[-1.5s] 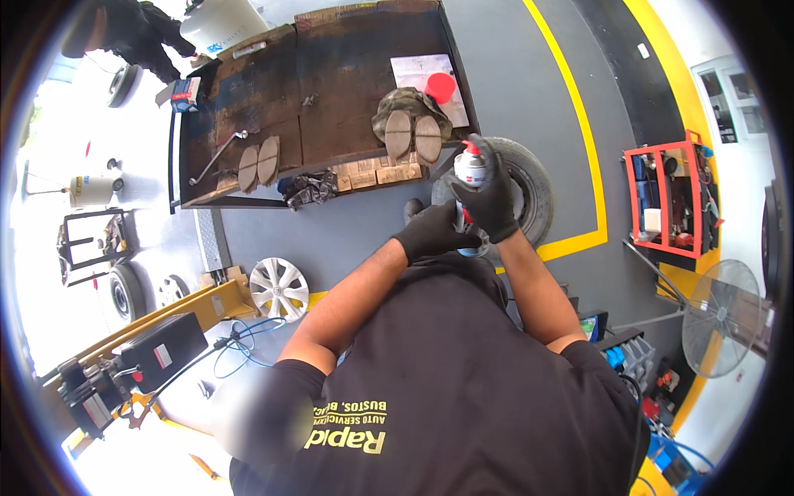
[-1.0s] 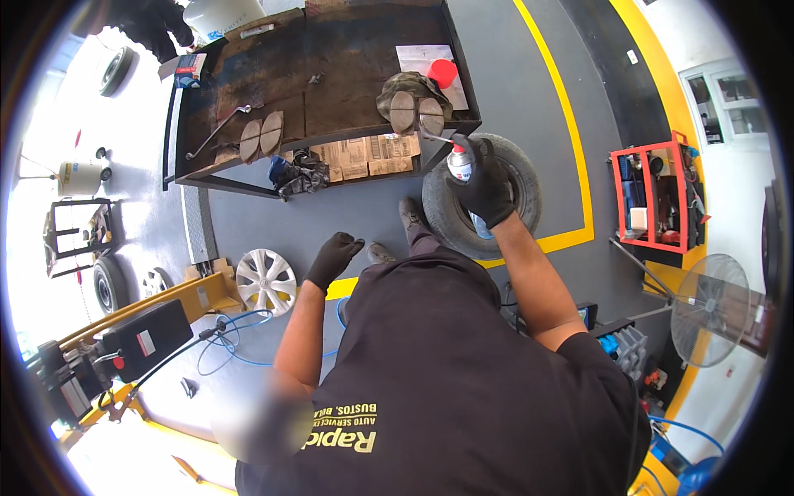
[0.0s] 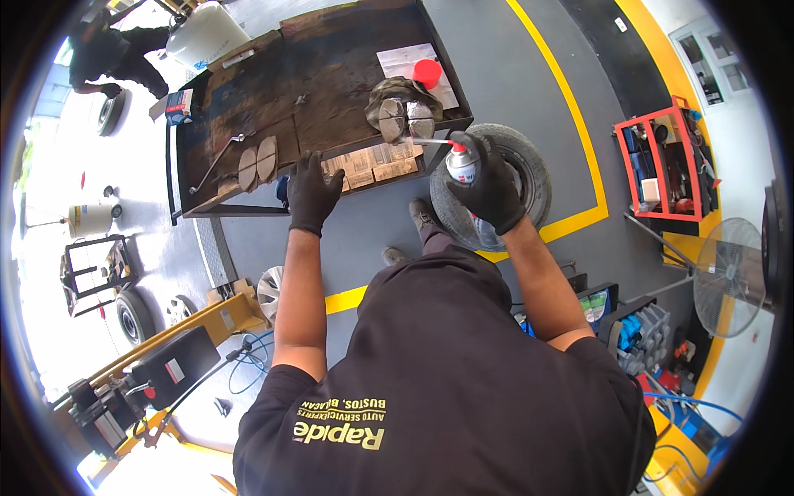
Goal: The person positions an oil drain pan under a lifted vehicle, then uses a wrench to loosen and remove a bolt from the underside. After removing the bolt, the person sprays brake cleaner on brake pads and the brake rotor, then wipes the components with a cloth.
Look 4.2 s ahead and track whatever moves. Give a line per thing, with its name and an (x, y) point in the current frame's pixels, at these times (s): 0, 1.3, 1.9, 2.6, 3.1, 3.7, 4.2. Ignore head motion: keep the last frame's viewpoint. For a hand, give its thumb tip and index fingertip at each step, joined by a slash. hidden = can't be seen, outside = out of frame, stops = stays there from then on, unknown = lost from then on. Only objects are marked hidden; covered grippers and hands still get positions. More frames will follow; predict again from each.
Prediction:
brake cleaner spray can: (470, 186) (468, 161) (478, 185) (490, 175) (484, 155) (456, 125) (452, 116)
right hand: (451, 175)/(460, 132) (443, 157)/(440, 114) (462, 172)/(464, 127) (475, 164)/(480, 119) (469, 144)/(470, 102) (446, 126)/(435, 89) (448, 118)/(436, 83)

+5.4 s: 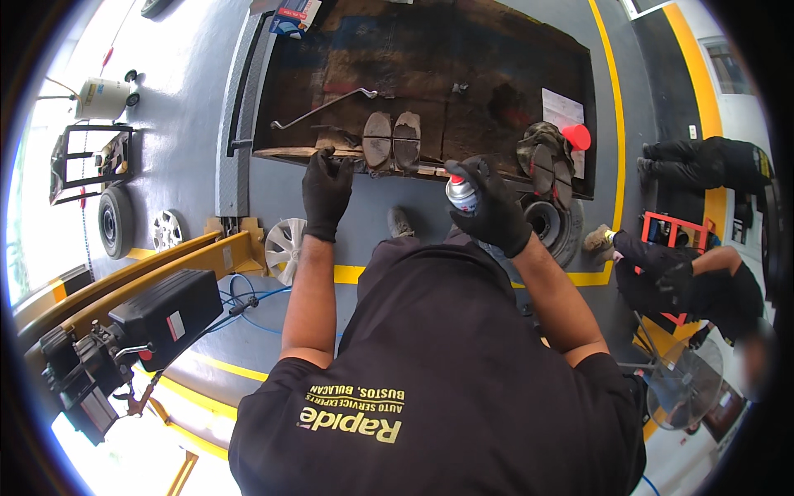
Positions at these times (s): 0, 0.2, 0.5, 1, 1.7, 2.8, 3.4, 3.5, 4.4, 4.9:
brake cleaner spray can: (468, 201) (476, 192) (485, 181) (485, 186) (454, 195) (435, 180) (449, 181) (456, 188) (447, 190) (466, 173)
long metal wrench: (323, 107) (323, 107) (323, 107) (323, 107) (323, 107) (323, 107) (323, 107) (330, 104) (281, 65) (287, 72)
left hand: (348, 161)/(332, 152) (344, 158)/(328, 149) (330, 150)/(313, 142) (316, 145)/(299, 144) (308, 149)/(294, 147) (299, 150)/(287, 148) (300, 136)/(288, 132) (304, 124)/(294, 116) (269, 94)/(262, 95) (278, 99)/(268, 98)
right hand: (457, 196)/(457, 152) (463, 193)/(464, 150) (473, 175)/(481, 134) (472, 194)/(475, 149) (449, 192)/(444, 146) (429, 180)/(422, 134) (439, 176)/(436, 129) (437, 183)/(437, 135) (437, 191)/(446, 141) (449, 182)/(457, 134)

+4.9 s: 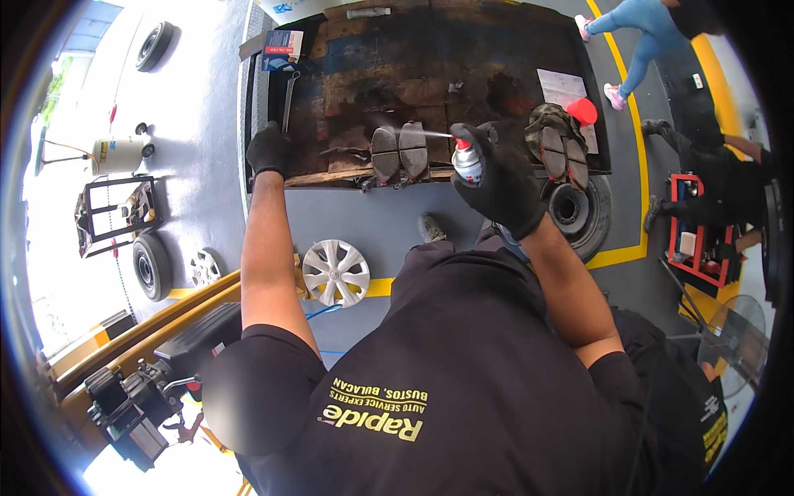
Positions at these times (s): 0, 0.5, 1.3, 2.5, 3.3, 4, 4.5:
brake cleaner spray can: (473, 172) (451, 207) (544, 194) (586, 218) (600, 210) (464, 102) (515, 106)
brake pad: (576, 162) (576, 162) (576, 162) (576, 162) (576, 162) (573, 138) (571, 137)
left hand: (285, 132)/(276, 132) (277, 153)/(269, 162) (333, 189)/(328, 198) (251, 151)/(247, 156) (267, 123)/(258, 124) (494, 134)/(466, 103) (524, 133)/(508, 96)
right hand: (458, 184)/(455, 136) (448, 216)/(434, 172) (517, 188)/(519, 138) (621, 201)/(605, 188) (623, 185)/(625, 169) (568, 150)/(582, 129) (567, 152)/(580, 138)

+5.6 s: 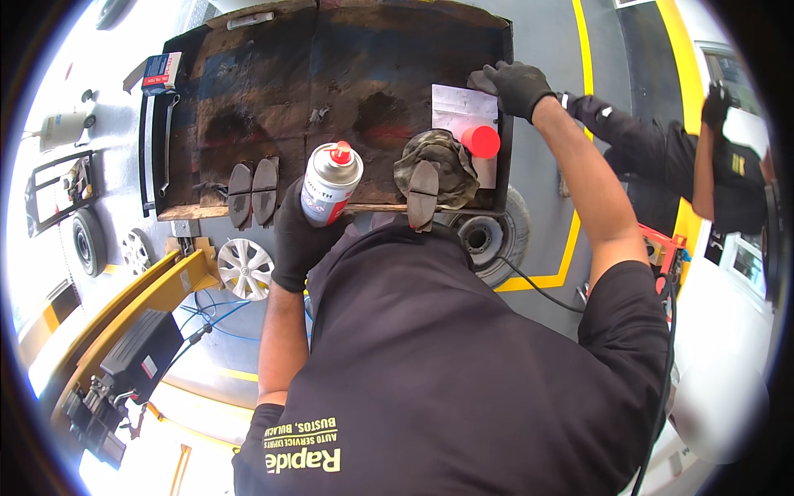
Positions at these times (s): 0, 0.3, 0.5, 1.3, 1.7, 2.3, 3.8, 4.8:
brake cleaner spray can: (329, 184) (326, 174) (329, 171) (320, 192) (355, 181) (608, 240) hidden hidden
brake pad: (484, 82) (503, 84) stops
brake pad: (423, 193) (423, 191) (420, 183) (485, 49) (500, 50) stops
left hand: (346, 218)/(318, 178) (341, 210)/(315, 171) (341, 208)/(319, 165) (346, 227)/(310, 188) (381, 221)/(351, 176) (432, 163)/(434, 136) unknown
right hand: (502, 95)/(489, 70) (417, 194)/(445, 160) (408, 202)/(447, 161) (504, 60)/(493, 36) (472, 158)/(479, 88) (644, 240)/(643, 214) unknown

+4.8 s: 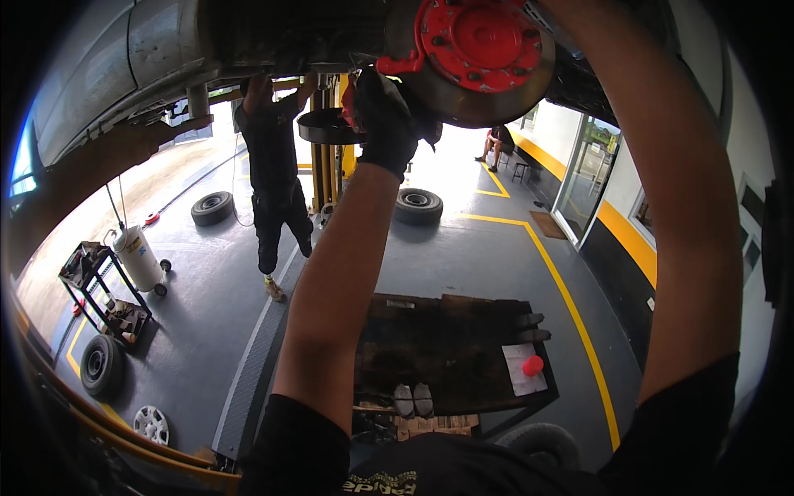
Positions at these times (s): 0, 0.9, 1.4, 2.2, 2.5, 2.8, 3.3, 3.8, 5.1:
brake cleaner spray can: hidden (438, 32) (609, 118) (575, 167) (603, 108) (592, 131) (567, 174) (524, 287) (483, 269)
camouflage cloth: (416, 114) (437, 122) (436, 127) (433, 122) (433, 122) (429, 125) (442, 132) (467, 37) (330, 103)
left hand: (366, 70)/(385, 79) (435, 86)/(412, 72) (383, 77)/(428, 76) (396, 78)/(439, 76) (395, 83)/(429, 79) (393, 73)/(423, 78) (418, 85)/(432, 86) (480, 32)/(452, 9) (314, 95)/(332, 87)
right hand: outside (453, 24)/(441, 2) (568, 44)/(579, 12) (557, 133)/(580, 100) (576, 24)/outside (466, 14)/outside (544, 158)/(556, 109) (507, 274)/(529, 232) (473, 263)/(501, 219)

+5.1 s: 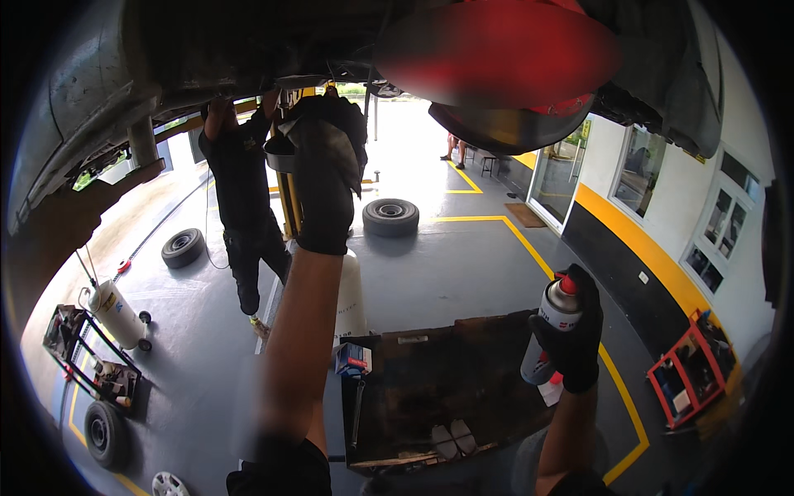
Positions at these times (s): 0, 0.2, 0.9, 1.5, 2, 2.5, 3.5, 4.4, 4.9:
brake cleaner spray can: (552, 329) (587, 200) (486, 444) (424, 408) (357, 302) (359, 123) (375, 120) stops
camouflage cloth: (333, 134) (354, 86) (417, 400) (424, 396) (430, 393) stops
brake rotor with red hub: (515, 68) (515, 68) (515, 68) (515, 68) (515, 68) (518, 50) (572, 58) (565, 61) (523, 47)
left hand: (306, 123)/(327, 108) (333, 58)/(361, 70) (410, 376)/(419, 382) (408, 435)/(422, 367) (390, 297)/(356, 218) (389, 84)/(366, 41) (408, 61)/(398, 19) (409, 73)/(399, 21) (414, 75)/(401, 25)
right hand: (536, 320)/(568, 271) (554, 194)/(575, 96) (479, 436)/(516, 397) (415, 423)/(442, 370) (459, 263)/(464, 223) (510, 36)/outside (592, 43)/(609, 63) (576, 91)/(586, 112) outside

